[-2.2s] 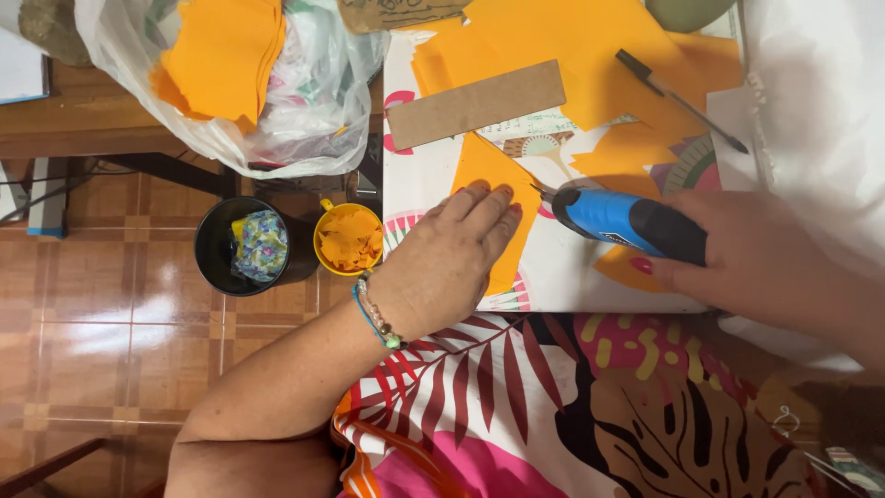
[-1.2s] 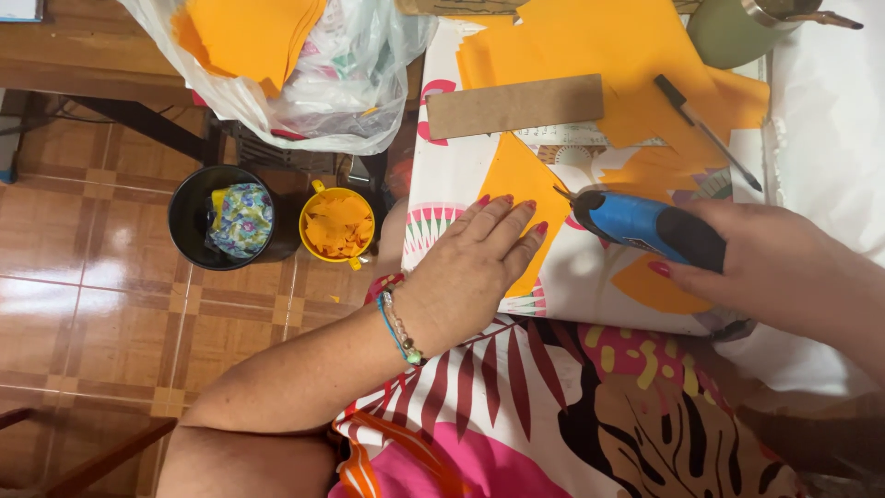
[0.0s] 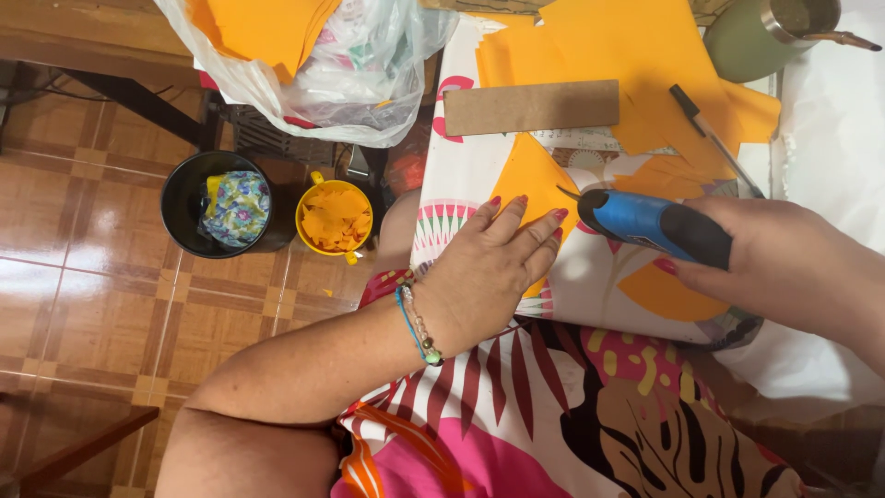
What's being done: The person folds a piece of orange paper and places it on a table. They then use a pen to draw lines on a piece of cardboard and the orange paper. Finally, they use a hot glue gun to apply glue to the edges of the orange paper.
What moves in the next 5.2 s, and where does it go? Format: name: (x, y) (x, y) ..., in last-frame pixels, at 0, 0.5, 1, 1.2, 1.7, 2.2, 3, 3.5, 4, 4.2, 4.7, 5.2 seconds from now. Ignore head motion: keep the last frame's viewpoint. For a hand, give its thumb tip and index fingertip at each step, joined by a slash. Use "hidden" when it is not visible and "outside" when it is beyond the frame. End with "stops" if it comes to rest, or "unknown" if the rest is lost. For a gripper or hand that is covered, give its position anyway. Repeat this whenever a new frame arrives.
blue and black electric cutter: (650, 225) (642, 219) (626, 210) (617, 205) (595, 191) (555, 137) (641, 139) (601, 139) (649, 220) (646, 219) (677, 218) (685, 251)
right hand: (683, 268)/(689, 250) (672, 260)/(678, 238) (653, 253)/(656, 238) (647, 246)/(642, 231) (621, 229)/(620, 205) (559, 185)/(542, 155) (642, 172)/(637, 144) (603, 168)/(581, 130) (674, 260)/(697, 256) (664, 263)/(681, 252) (698, 259)/(698, 244) (720, 298)/(716, 251)

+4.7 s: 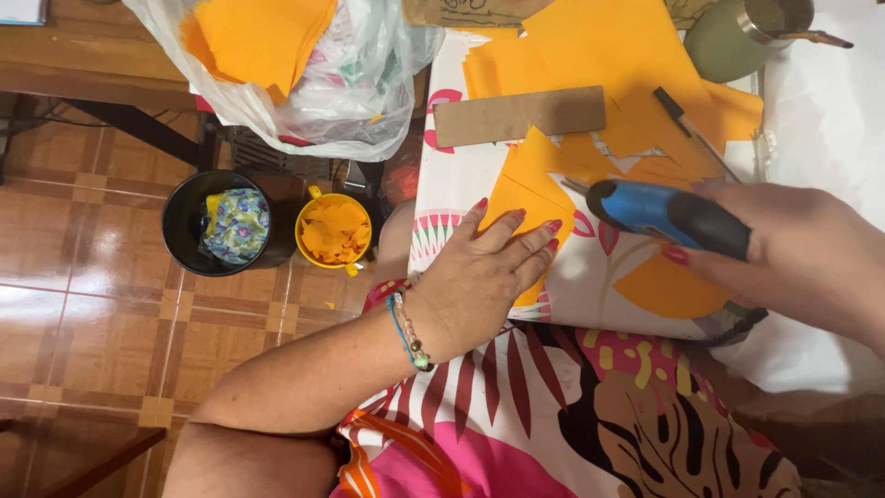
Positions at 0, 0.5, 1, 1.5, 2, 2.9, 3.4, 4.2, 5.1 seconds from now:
blue and black electric cutter: (664, 217) (676, 249) (661, 240) (652, 239) (650, 237) (626, 224) (603, 216) (580, 194) (654, 150)
folded orange paper piece: (530, 199) (534, 200) (532, 201) (529, 201) (530, 201) (524, 202) (519, 202) (521, 208) (537, 234)
left hand: (511, 281)/(553, 250) (528, 278)/(557, 246) (518, 284)/(552, 249) (520, 280)/(553, 248) (516, 283)/(553, 247) (517, 284)/(554, 245) (522, 282)/(554, 245) (525, 288)/(557, 254) (527, 262)/(560, 246)
right hand: (687, 257)/(686, 242) (713, 293)/(706, 248) (682, 284)/(691, 252) (678, 283)/(680, 231) (679, 284)/(676, 208) (653, 265)/(660, 236) (626, 256)/(632, 229) (610, 238)/(613, 203) (656, 183)/(629, 138)

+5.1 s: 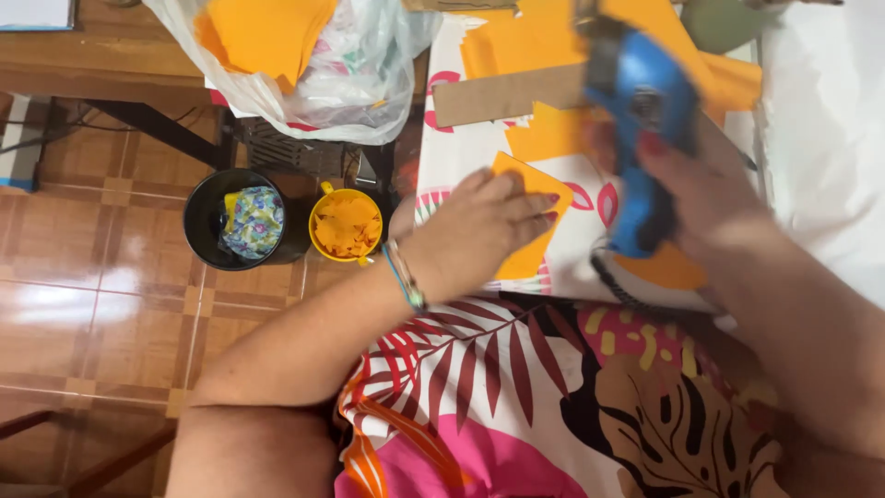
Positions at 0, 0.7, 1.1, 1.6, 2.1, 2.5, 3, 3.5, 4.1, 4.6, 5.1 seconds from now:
blue and black electric cutter: (639, 118) (800, 231) (776, 246) (727, 222) (697, 285) (681, 286) (667, 284) (658, 277) (658, 280) (652, 279) (649, 276)
folded orange paper piece: (532, 210) (525, 242) (555, 233) (575, 229) (572, 219) (563, 212) (559, 210) stops
left hand: (524, 238)/(556, 221) (519, 236)/(531, 198) (547, 227)/(546, 178) (561, 242)/(566, 200) (580, 271)/(567, 216) (563, 254)/(561, 211) (556, 243)/(556, 210) (552, 245)/(556, 212) (551, 255)/(547, 214) (549, 254)/(544, 220) (550, 253)/(534, 235)
right hand: (640, 148)/(616, 109) (803, 286)/(744, 240) (767, 295)/(709, 264) (719, 252)/(699, 224) (708, 333)/(715, 284) (697, 331)/(700, 272) (682, 327)/(687, 288) (673, 320)/(693, 293) (677, 330)/(709, 312) (663, 324)/(695, 300) (668, 324)/(693, 307)

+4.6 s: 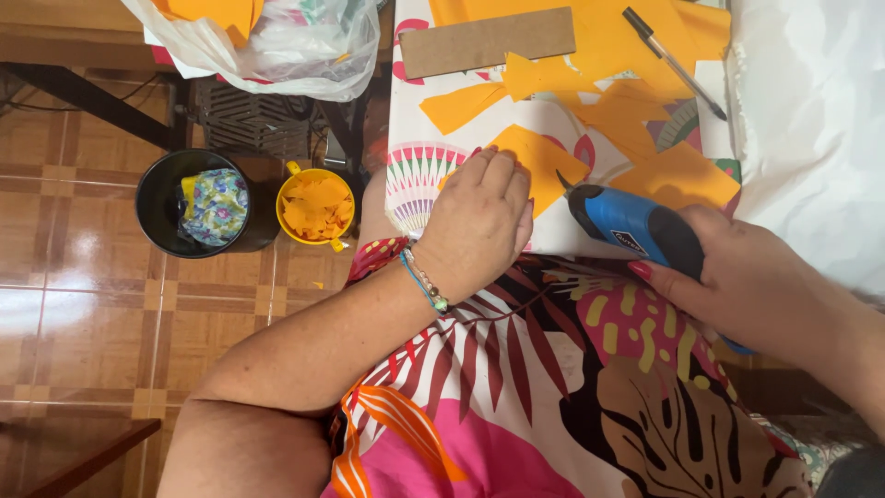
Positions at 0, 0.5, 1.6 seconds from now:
left hand: (530, 207)/(524, 172) (531, 208)/(514, 189) (513, 200)/(514, 201)

